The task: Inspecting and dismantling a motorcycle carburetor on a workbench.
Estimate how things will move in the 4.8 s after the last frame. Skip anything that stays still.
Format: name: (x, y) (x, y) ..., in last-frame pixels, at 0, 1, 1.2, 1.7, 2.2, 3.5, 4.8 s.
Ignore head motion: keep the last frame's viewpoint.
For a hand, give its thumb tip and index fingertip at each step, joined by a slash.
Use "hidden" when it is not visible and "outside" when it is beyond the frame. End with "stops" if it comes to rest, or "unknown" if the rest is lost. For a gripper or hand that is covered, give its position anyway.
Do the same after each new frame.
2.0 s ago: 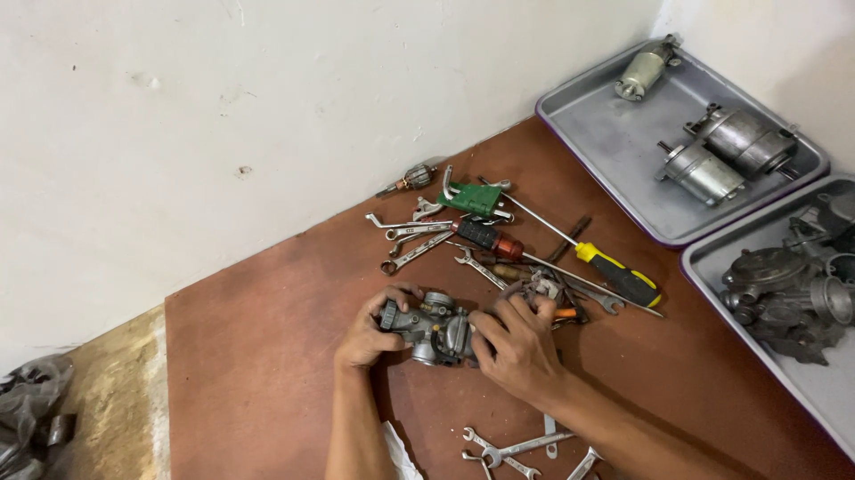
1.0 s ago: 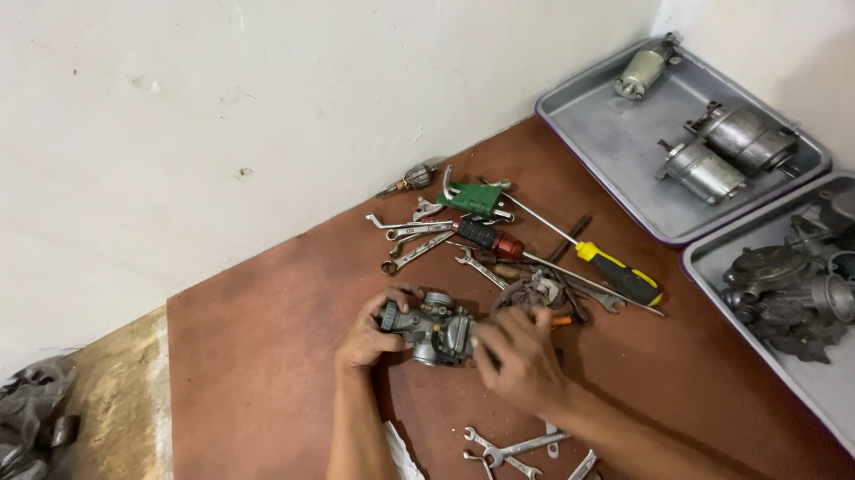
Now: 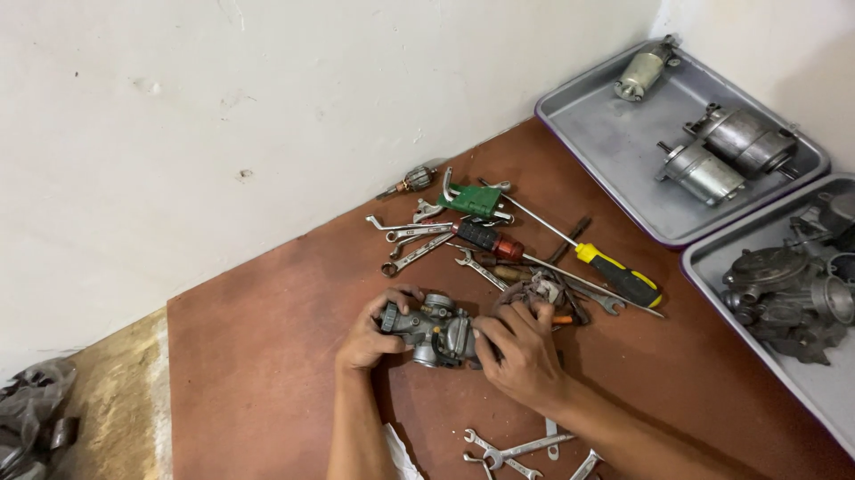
small dark piece of sandpaper: (492, 347) (489, 348) (491, 338) (492, 338) (492, 339) (494, 330) (492, 324)
left hand: (405, 346)/(402, 315) (406, 345)/(401, 314) (404, 346)/(401, 315) (404, 344)/(401, 316) (404, 344)/(402, 314) (406, 346)/(403, 315) (428, 358)/(419, 288)
right hand: (477, 329)/(474, 325) (477, 330)/(473, 323) (478, 321)/(474, 316) (478, 323)/(475, 316) (474, 323)/(473, 318) (478, 320)/(475, 315) (477, 307)/(471, 304)

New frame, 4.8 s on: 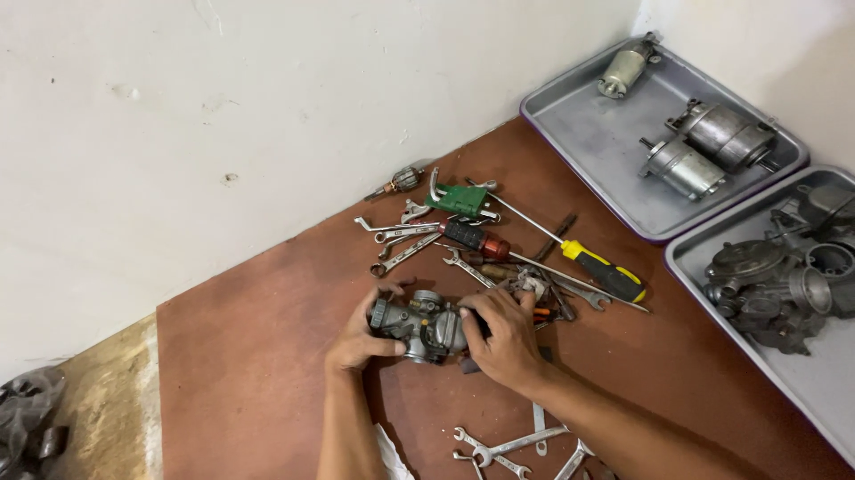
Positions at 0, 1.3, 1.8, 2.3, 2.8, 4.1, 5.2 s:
small dark piece of sandpaper: (480, 324) (482, 335) (480, 340) (481, 341) (478, 342) (473, 362) (481, 352)
left hand: (418, 360)/(408, 290) (404, 361)/(398, 316) stops
right hand: (464, 307)/(459, 305) (463, 325)/(462, 316) (465, 327)/(461, 320) (466, 330)/(462, 321) (464, 326)/(460, 317) (461, 345)/(457, 336) (466, 339)/(464, 326)

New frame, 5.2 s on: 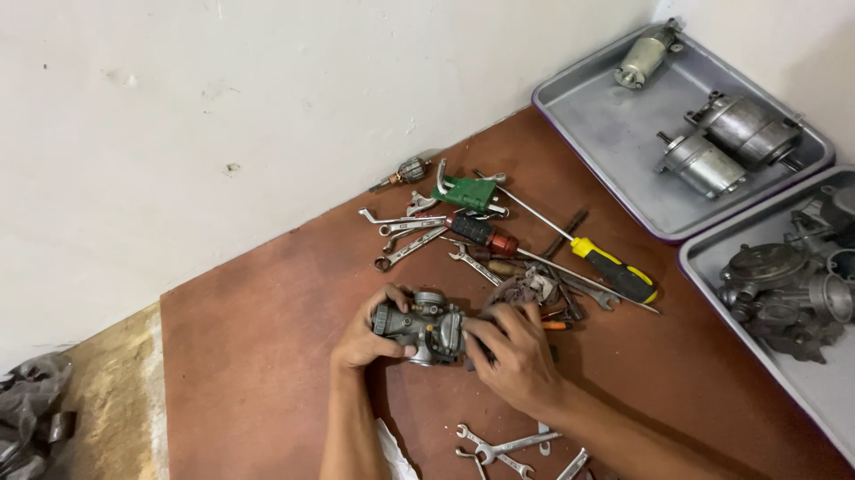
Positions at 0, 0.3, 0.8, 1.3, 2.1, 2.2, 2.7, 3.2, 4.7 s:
small dark piece of sandpaper: (484, 349) (483, 343) (487, 335) stops

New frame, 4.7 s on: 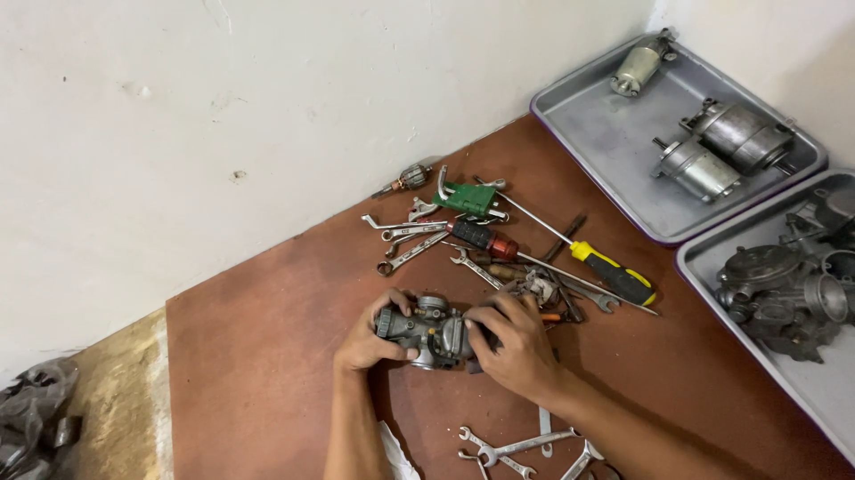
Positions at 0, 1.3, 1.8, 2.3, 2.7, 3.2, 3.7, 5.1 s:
small dark piece of sandpaper: (488, 336) (487, 341) (487, 343) (507, 304) (526, 290) (500, 337) (512, 309) hidden
dirty brownish rag: (530, 293) (530, 293) (530, 293) (530, 293) (530, 293) (517, 309) (505, 328) (476, 340)
right hand: (473, 324)/(469, 317) (471, 327)/(468, 318) (472, 328)/(470, 320) (490, 293)/(488, 286) (526, 297)/(525, 282) (502, 347)/(499, 339) (486, 305)/(489, 301) (466, 329)/(451, 317)

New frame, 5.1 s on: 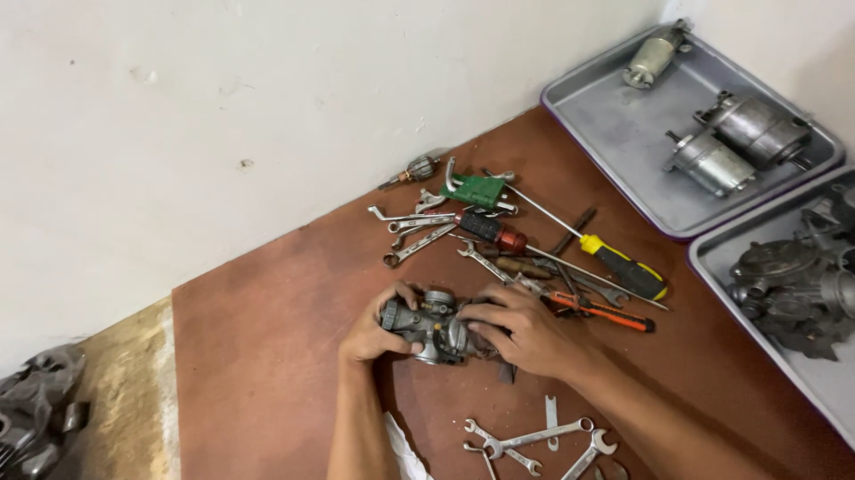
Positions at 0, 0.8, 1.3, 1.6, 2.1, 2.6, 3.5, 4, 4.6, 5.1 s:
gray metal carburetor: (430, 327) (433, 326) (431, 328) (433, 328) (434, 327) (435, 329) (433, 329) (436, 328) (433, 324) (418, 298)
small dark piece of sandpaper: hidden hidden hidden (492, 290) (502, 305) hidden hidden hidden hidden hidden
dirty brownish rag: (484, 336) (477, 340) (476, 344) (503, 325) stops
orange utility knife: (601, 311) (601, 311) (601, 311) (601, 311) (601, 311) (576, 309) (534, 306) (427, 266) hidden hidden
left hand: (425, 355)/(414, 310) (430, 355)/(420, 308) (428, 358)/(417, 311) (427, 357)/(415, 311) (426, 357)/(418, 311) (425, 357)/(416, 310) (427, 358)/(418, 311) (426, 356)/(418, 307) (424, 351)/(415, 305) (422, 320)/(396, 288)
right hand: (473, 325)/(458, 312) (485, 320)/(460, 329) (477, 329)/(458, 339) (487, 295)/(485, 288) (494, 313)/(493, 303) (536, 315)/(540, 283) (530, 305)/(537, 304) (509, 228)/(466, 232) (456, 291)/(451, 278) (450, 269)/(440, 262)

